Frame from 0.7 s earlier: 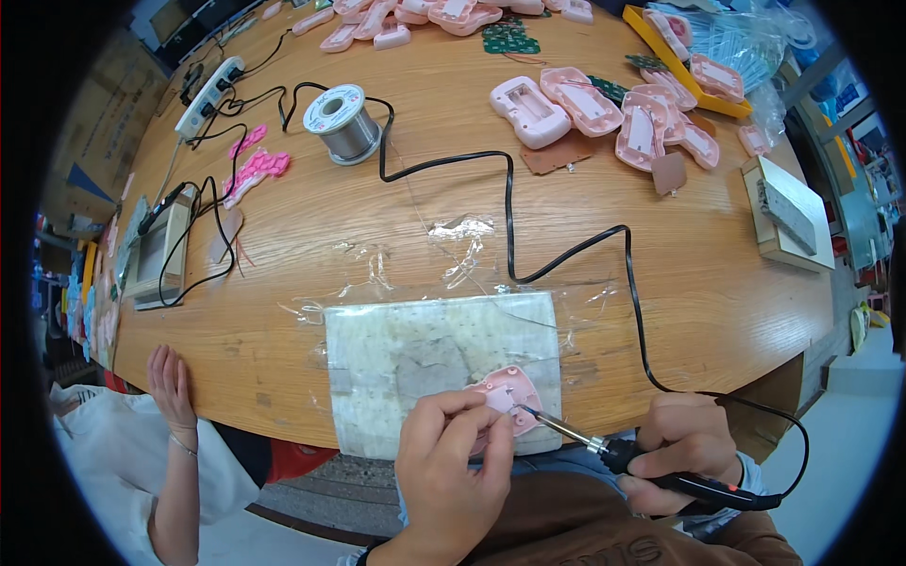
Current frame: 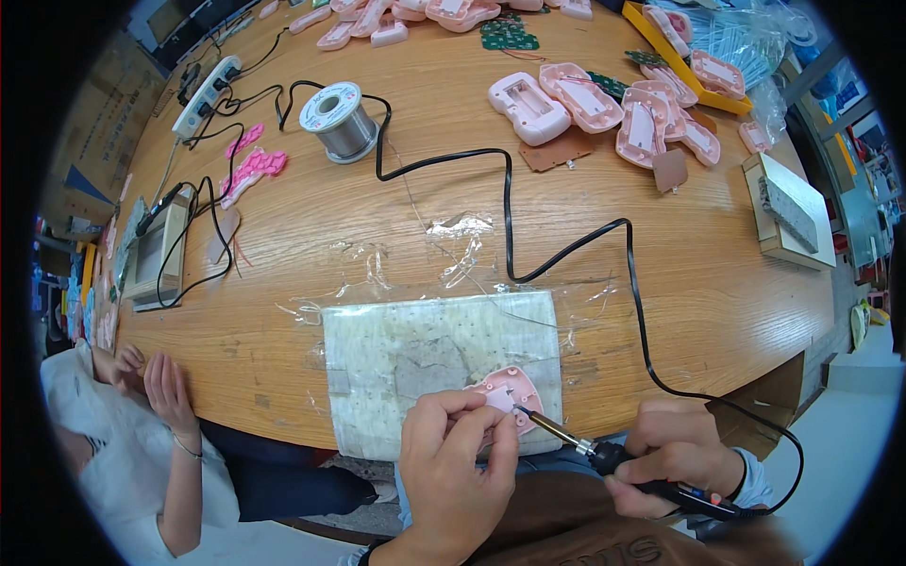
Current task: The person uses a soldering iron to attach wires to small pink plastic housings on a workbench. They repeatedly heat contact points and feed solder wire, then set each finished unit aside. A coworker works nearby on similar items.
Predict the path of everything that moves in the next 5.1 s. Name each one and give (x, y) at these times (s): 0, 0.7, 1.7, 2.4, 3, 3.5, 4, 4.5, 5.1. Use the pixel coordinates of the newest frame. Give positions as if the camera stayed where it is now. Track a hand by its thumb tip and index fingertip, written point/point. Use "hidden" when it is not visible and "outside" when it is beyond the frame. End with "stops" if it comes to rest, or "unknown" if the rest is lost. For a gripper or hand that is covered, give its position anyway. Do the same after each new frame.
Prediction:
black soldering iron: (628, 466) (676, 414) (703, 347) (591, 391) (691, 376) (697, 385) (654, 454) (638, 454) (644, 450)
green circuit board with wires: hidden hidden (278, 207) (549, 338) hidden hidden hidden hidden hidden
left hand: (504, 425)/(494, 417) (424, 313)/(428, 302) (229, 204)/(246, 228) (519, 355)/(534, 370) (586, 467)/(567, 398) (457, 450)/(455, 431) (500, 425)/(492, 422) stops
right hand: (605, 484)/(623, 476) (652, 432)/(685, 410) (721, 412)/(708, 329) (542, 440)/(544, 451) (587, 443)/(656, 381) (651, 466)/(668, 398) (639, 476)/(667, 452) (618, 477)/(641, 459) (628, 473)/(650, 456)

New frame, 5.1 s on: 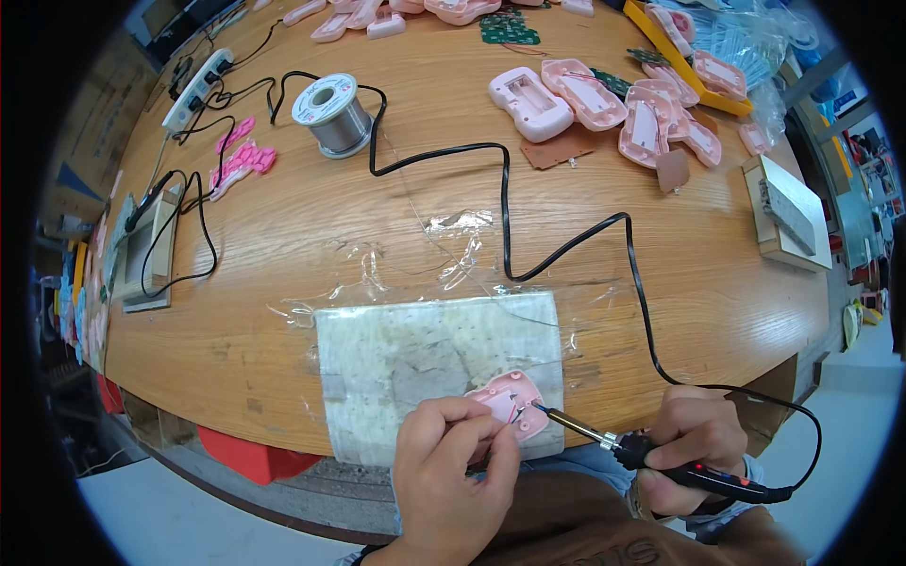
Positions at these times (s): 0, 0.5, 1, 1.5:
black soldering iron: (648, 454) (649, 451) (634, 452) (666, 428)
right hand: (632, 477)/(654, 460) (633, 472)/(655, 457) (616, 469)/(631, 458) (653, 447)/(679, 428)

